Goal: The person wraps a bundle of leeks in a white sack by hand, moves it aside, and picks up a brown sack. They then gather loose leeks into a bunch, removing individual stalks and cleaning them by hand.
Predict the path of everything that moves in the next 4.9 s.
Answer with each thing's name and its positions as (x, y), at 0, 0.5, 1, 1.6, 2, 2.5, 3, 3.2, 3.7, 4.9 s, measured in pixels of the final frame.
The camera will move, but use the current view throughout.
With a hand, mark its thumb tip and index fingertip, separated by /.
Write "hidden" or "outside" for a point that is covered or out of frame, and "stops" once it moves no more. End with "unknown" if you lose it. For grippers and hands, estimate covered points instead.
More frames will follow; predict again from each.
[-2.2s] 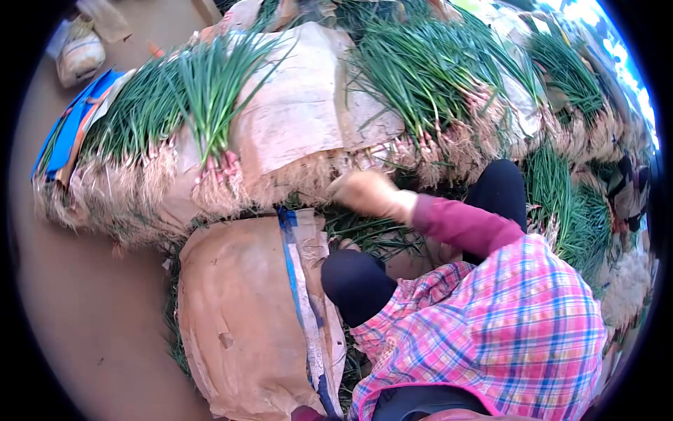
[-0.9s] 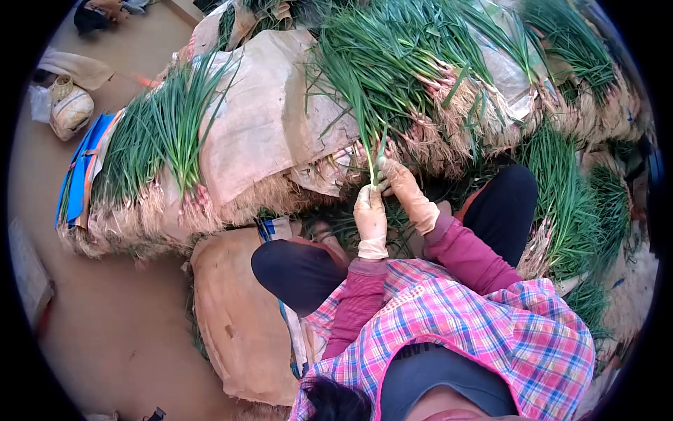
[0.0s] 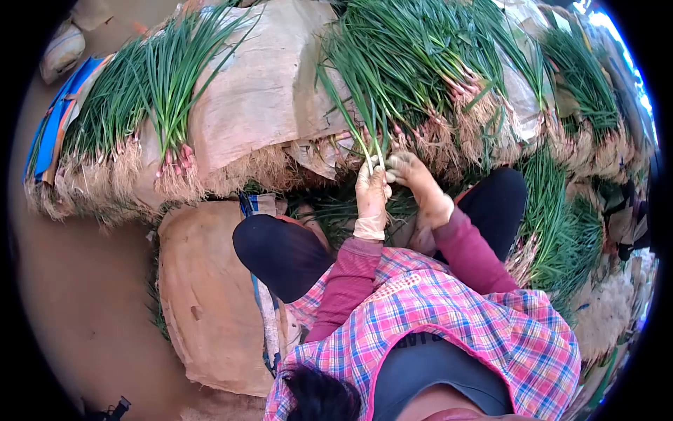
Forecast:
bunch of green leeks: (363, 137) (335, 137) (355, 147) (352, 150) (355, 151) (363, 150) (348, 139) (349, 138) (359, 136) (347, 134)
left hand: (377, 164)/(381, 156) (362, 172)/(364, 161) (386, 178)/(379, 175) (378, 180)/(373, 178) (389, 189)/(381, 189) (396, 194)/(386, 185) (370, 180)/(370, 171) (364, 178)/(366, 170) (377, 177)/(386, 171) (371, 160)/(372, 160)
right hand: (389, 161)/(386, 153) (381, 155)/(388, 145) (383, 160)/(380, 151) (393, 165)/(395, 164) (372, 160)/(374, 158) (391, 153)/(388, 159) (395, 181)/(388, 181) (393, 187)/(388, 188) (417, 114)/(414, 115) (385, 147)/(390, 146)

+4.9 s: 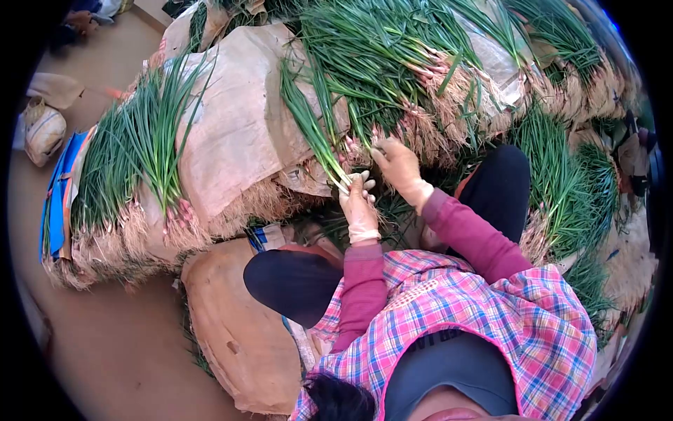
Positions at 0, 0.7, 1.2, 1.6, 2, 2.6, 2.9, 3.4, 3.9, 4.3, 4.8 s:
bunch of green leeks: (325, 153) (310, 160) (330, 164) (331, 168) (331, 163) (350, 167) (354, 170) (346, 169) (369, 173) (348, 194) (344, 170)
thin green leek: hidden hidden hidden hidden hidden (373, 159) (377, 160) (575, 165) (573, 236) hidden hidden
left hand: (355, 172)/(356, 171) (341, 185)/(337, 183) (358, 186)/(354, 186) (355, 188)/(353, 187) (359, 187)/(358, 180) (380, 192)/(377, 188) (380, 194)/(381, 189) (373, 192)/(375, 191) (377, 198)/(388, 192) (365, 215)/(379, 209) (392, 183)/(389, 180)
right hand: (365, 156)/(370, 152) (342, 169)/(349, 167) (358, 165)/(358, 166) (359, 168)/(358, 172) (371, 138)/(373, 132) (402, 154)/(399, 158) (385, 178)/(381, 190) (570, 187)/(569, 182) (422, 184)/(410, 166) (391, 179)/(390, 170) (403, 173)/(410, 168)

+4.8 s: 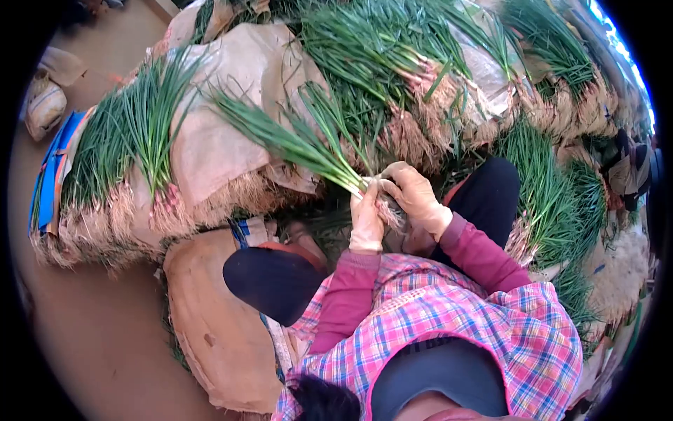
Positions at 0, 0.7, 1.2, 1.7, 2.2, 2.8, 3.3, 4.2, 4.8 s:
bunch of green leeks: (328, 165) (344, 161) (334, 143) (335, 151) (331, 157) (333, 163) (331, 159) (328, 160) (338, 166)
left hand: (374, 180)/(371, 178) (383, 185)/(380, 179) (375, 167)/(374, 162) (378, 174)/(373, 173) (372, 181)/(369, 179) (368, 184)/(367, 176) (362, 185)/(364, 176) (362, 180)/(361, 171) (363, 182)/(368, 174)
right hand: (385, 171)/(392, 167) (389, 154)/(385, 159) (401, 131)/(403, 133) (382, 165)/(382, 168) (372, 156)/(372, 160) (370, 135)/(376, 133) (392, 131)/(396, 133) (369, 177)/(373, 177) (372, 163)/(366, 169)

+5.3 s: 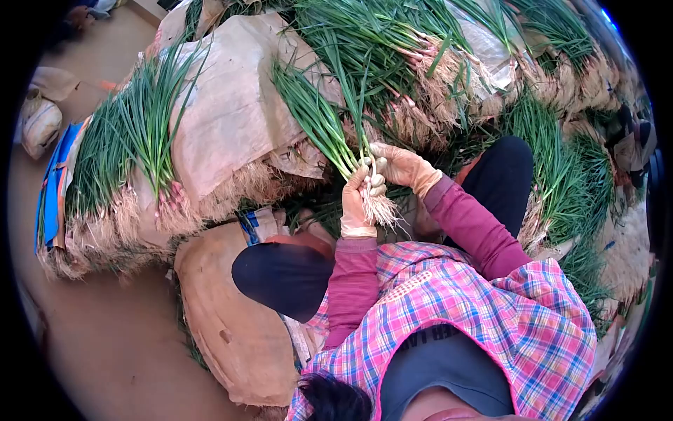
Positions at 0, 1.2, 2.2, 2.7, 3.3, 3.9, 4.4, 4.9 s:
bunch of green leeks: (341, 149) (343, 153) (339, 144) (324, 143) (333, 135) (339, 142) (349, 134) (321, 137)
left hand: (362, 165)/(369, 157) (375, 172)/(370, 168) (375, 173)/(368, 162) (363, 164)/(361, 154) (378, 161)/(379, 155) (369, 168)/(371, 168) (367, 164)/(374, 159) (362, 175)/(352, 144)
right hand: (374, 145)/(371, 149) (391, 118)/(387, 112) (411, 115)/(407, 114) (395, 91)/(399, 85) (389, 117)/(393, 118) (379, 159)/(365, 154) (384, 151)/(388, 149) (413, 113)/(418, 108)

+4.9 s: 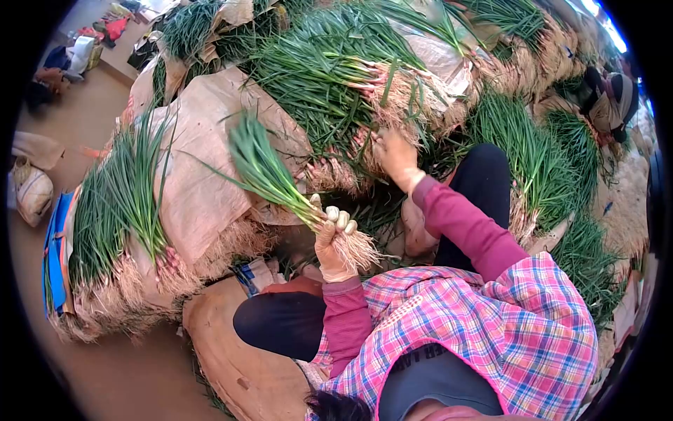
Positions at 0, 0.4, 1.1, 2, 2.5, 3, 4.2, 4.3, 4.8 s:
bunch of green leeks: (286, 193) (307, 193) (310, 189) (290, 187) (282, 176) (261, 189) (310, 198) (308, 200) (309, 203)
single leek with pink bulb: hidden hidden (326, 168) (399, 72) (445, 31) stops
left hand: (330, 221)/(317, 193) (348, 204)/(346, 196) (354, 209)/(349, 203) (345, 210)/(338, 201) (339, 202)/(335, 194) (327, 203)/(321, 194) (347, 210)/(348, 201) (344, 212)/(345, 202) (343, 219)/(347, 207)
right hand: (375, 145)/(379, 139) (366, 214)/(367, 210) (344, 186)/(345, 192) (442, 83)/(430, 85) (402, 74)/(406, 64) (393, 78)/(391, 52) (356, 170)/(347, 172) (355, 167)/(351, 164) (340, 172)/(336, 173)

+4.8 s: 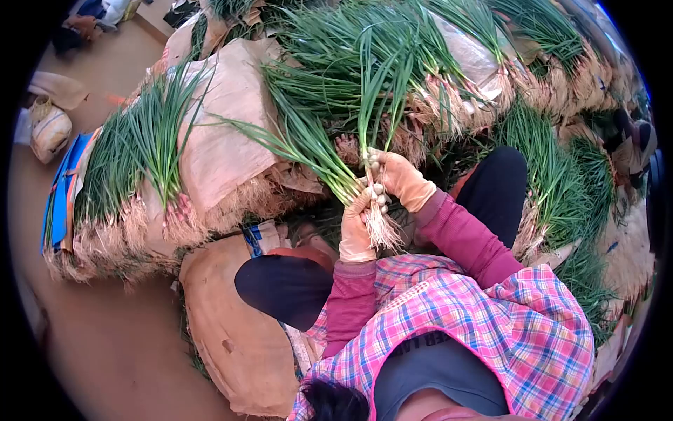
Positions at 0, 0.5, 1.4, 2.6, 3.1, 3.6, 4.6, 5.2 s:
bunch of green leeks: (334, 168) (337, 173) (299, 174) (293, 189) (307, 184) (302, 184) (320, 191) (325, 187)
left hand: (366, 188)/(371, 178) (382, 195)/(371, 188) (358, 196)/(352, 183) (346, 202)/(328, 181) (359, 198)/(348, 187) (357, 202)/(345, 190) (362, 211)/(357, 202) (363, 211)/(359, 194)
right hand: (369, 145)/(365, 145) (378, 172)/(375, 169) (417, 87)/(413, 90) (388, 101)/(387, 89) (384, 178)/(377, 180) (398, 93)/(403, 91) (371, 156)/(367, 158) (362, 163)/(362, 165)

